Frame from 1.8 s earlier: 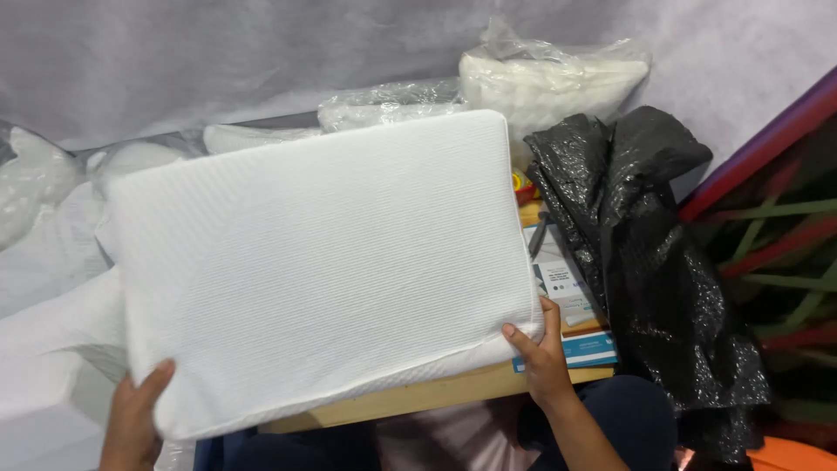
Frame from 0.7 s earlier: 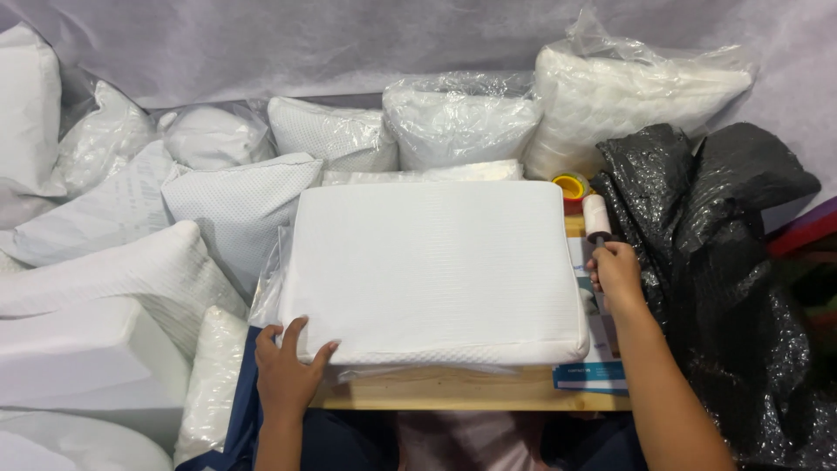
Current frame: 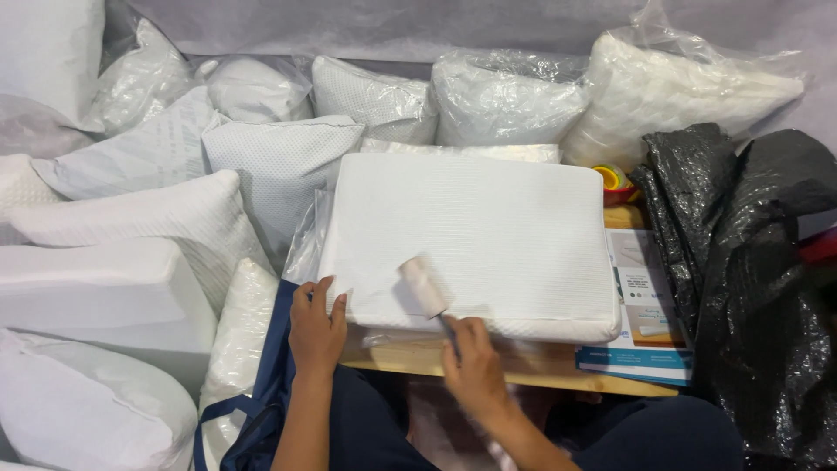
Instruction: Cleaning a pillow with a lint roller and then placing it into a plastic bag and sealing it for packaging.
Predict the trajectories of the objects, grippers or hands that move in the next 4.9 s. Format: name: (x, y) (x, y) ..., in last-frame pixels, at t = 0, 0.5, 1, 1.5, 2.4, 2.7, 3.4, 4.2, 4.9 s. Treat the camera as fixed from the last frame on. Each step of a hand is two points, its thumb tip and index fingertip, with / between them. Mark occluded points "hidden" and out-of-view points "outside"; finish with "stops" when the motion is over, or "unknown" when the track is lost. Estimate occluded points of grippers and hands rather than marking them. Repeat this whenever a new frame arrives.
white contour foam pillow: (471, 246) (470, 245) (469, 248) (470, 247) (474, 248) (468, 246) (468, 249) (468, 250) (458, 215)
lint roller with gray handle: (438, 310) (422, 292) (588, 233) (351, 213) (343, 305) (483, 320) (565, 308) (613, 186) (659, 168)
left hand: (340, 298)/(330, 279) (336, 297)/(335, 283) (337, 304)/(318, 278) (334, 304)/(317, 277) (295, 294)/(302, 282) (312, 293)/(310, 278) (326, 296)/(316, 282) (371, 210)/(339, 221) (349, 260)/(267, 204)
right hand: (448, 345)/(446, 316) (427, 324)/(426, 299) (580, 254)/(592, 240) (363, 239)/(358, 218) (359, 331)/(351, 310) (494, 357)/(491, 328) (565, 340)/(571, 316) (600, 207)/(597, 210) (655, 199)/(669, 184)

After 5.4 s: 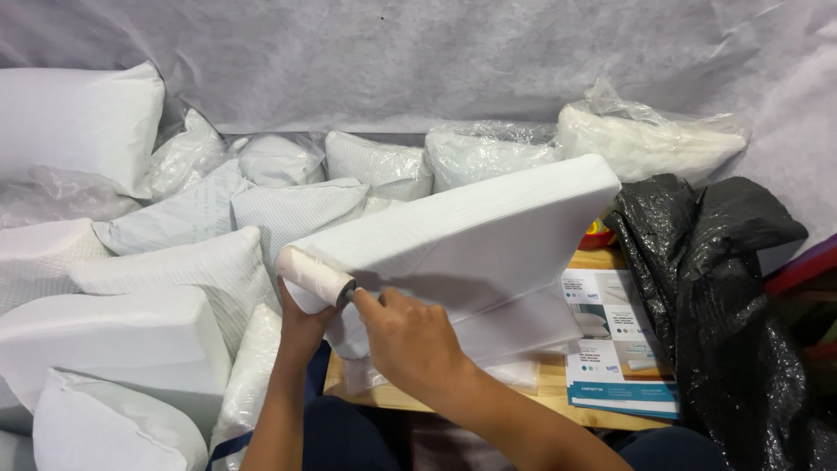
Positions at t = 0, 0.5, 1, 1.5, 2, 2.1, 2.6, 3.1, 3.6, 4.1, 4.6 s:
white contour foam pillow: (451, 262) (450, 267) (466, 287) (439, 298) stops
lint roller with gray handle: (343, 290) (675, 202) (695, 237) (579, 298) (423, 307) (476, 271) (415, 306) (496, 270) (497, 266) (519, 260) (509, 230)
left hand: (348, 299)/(295, 261) (287, 314)/(306, 288) (246, 325)/(278, 317) (344, 325)/(312, 328) (338, 329)/(324, 326) (339, 330)/(325, 327) (336, 330)/(323, 326) (333, 330)/(320, 324) (333, 332)/(314, 322) (334, 331)/(316, 323) (338, 321)/(325, 315)
right hand: (386, 315)/(363, 300) (662, 217)/(667, 215) (680, 242)/(689, 217) (577, 316)/(591, 309) (444, 327)/(433, 313) (480, 283)/(485, 281) (433, 322)/(427, 311) (505, 286)/(506, 282) (504, 281)/(506, 273) (521, 276)/(525, 271) (520, 250)/(520, 245)

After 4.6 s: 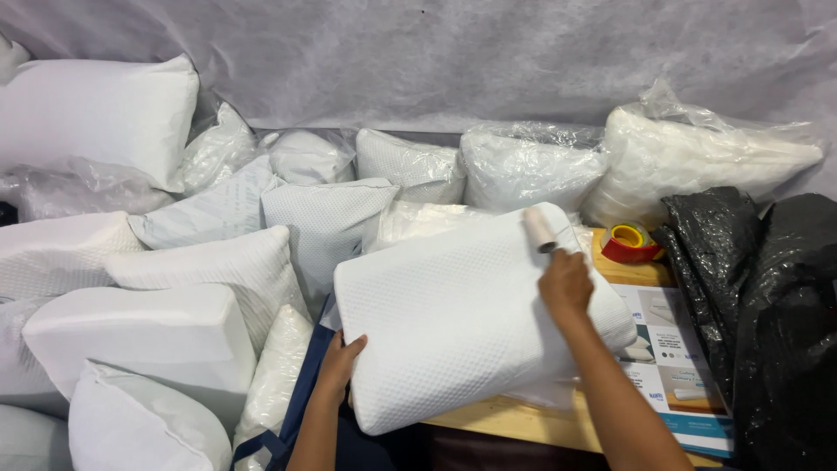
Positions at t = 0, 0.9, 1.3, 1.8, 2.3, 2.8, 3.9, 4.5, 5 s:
white contour foam pillow: (475, 317) (451, 267) (456, 271) (467, 279) (456, 279) (393, 232) (454, 242) (452, 275) (447, 284)
lint roller with gray handle: (547, 245) (631, 231) (405, 311) (435, 282) (656, 226) (589, 225) (521, 327) (610, 304) (566, 284)
left hand: (366, 334)/(352, 324) (363, 316)/(297, 276) (363, 330)/(299, 286) (357, 331)/(301, 290) (343, 321)/(296, 280) (291, 321)/(256, 298) (360, 315)/(374, 312) (380, 335)/(387, 337) (386, 259)/(355, 278)
right hand: (558, 267)/(558, 261) (615, 257)/(633, 242) (425, 340)/(414, 315) (459, 313)/(442, 288) (652, 244)/(658, 237) (585, 248)/(589, 240) (524, 349)/(524, 337) (603, 324)/(603, 316) (568, 302)/(570, 295)

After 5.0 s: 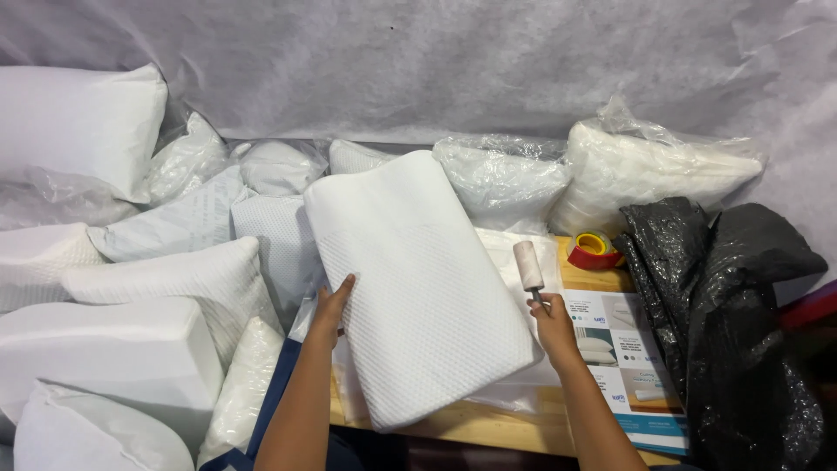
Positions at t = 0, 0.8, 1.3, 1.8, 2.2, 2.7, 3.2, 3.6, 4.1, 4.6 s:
white contour foam pillow: (418, 288) (409, 159) (406, 249) (310, 199) (359, 307) (413, 296) (437, 305) (439, 307) (446, 305) (447, 307)
lint roller with gray handle: (534, 287) (607, 223) (564, 215) (599, 333) (623, 306) (597, 289) (547, 322) (382, 338) (344, 352) (367, 331)
left hand: (355, 264)/(327, 283) (323, 256)/(302, 231) (328, 276)/(317, 268) (270, 278)/(211, 250) (328, 339)/(327, 327) (395, 349)/(378, 346) (341, 368)/(303, 388) (323, 350)/(296, 363) (313, 359)/(306, 366) (313, 364)/(305, 366)
right hand: (536, 304)/(538, 297) (600, 247)/(600, 236) (563, 236)/(564, 225) (583, 349)/(591, 340) (608, 319)/(610, 313) (588, 308)/(593, 300) (547, 350)/(553, 331) (395, 368)/(389, 346) (360, 379)/(354, 359) (382, 352)/(386, 343)

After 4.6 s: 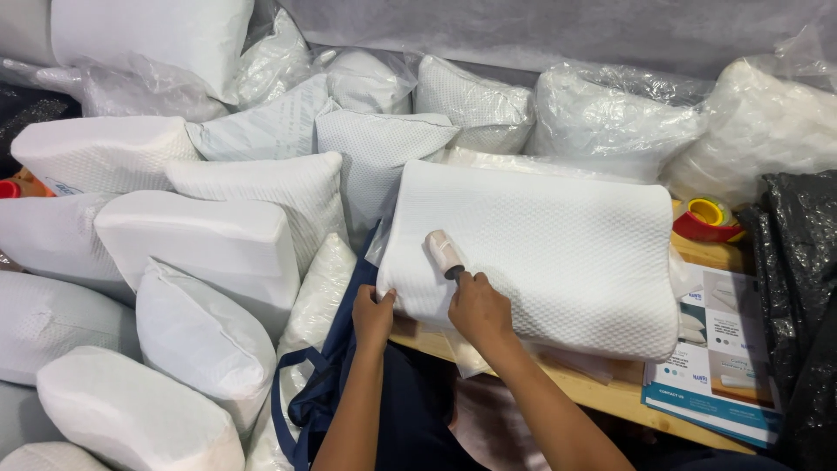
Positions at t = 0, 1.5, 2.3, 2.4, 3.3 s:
lint roller with gray handle: (452, 270) (425, 301) (709, 306) (721, 305) (734, 262)
left hand: (391, 292)/(381, 292) (376, 271)/(383, 259) (400, 265)/(390, 257) (399, 266)/(389, 258) (392, 261)/(381, 255)
right hand: (462, 293)/(465, 284) (436, 331)/(434, 306) (699, 323)/(699, 316) (708, 323)/(711, 313) (695, 297)/(689, 294)

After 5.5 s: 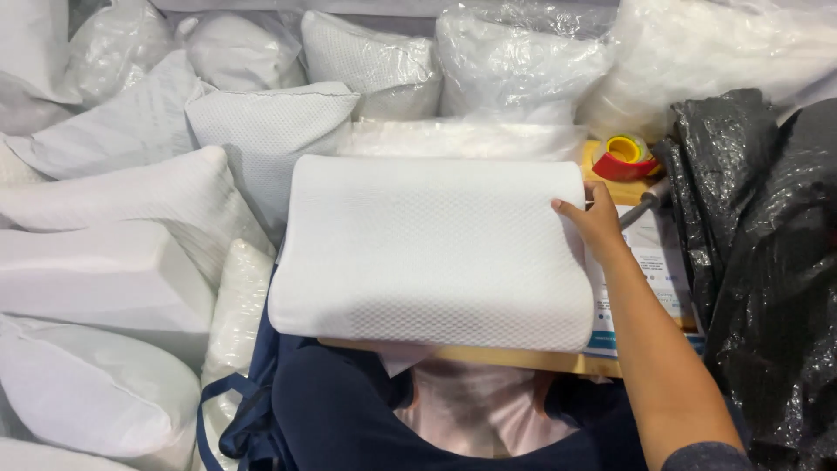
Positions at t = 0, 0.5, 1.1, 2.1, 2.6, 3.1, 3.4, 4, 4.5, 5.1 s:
white contour foam pillow: (434, 251) (416, 248) (420, 253) (393, 249) (316, 245) (178, 237) (303, 215) (442, 258) stops
clear plastic bag: hidden hidden hidden (515, 191) (463, 244) (514, 226) (716, 157) (560, 241) (437, 263) (434, 266)
right hand: (553, 196)/(580, 180) (581, 162)/(580, 162) (557, 162)/(563, 157) (559, 215)/(566, 204) (546, 211)/(548, 206) (623, 163)/(636, 165) outside (379, 235)/(367, 231) (502, 300)/(534, 275) (591, 234)/(598, 230)

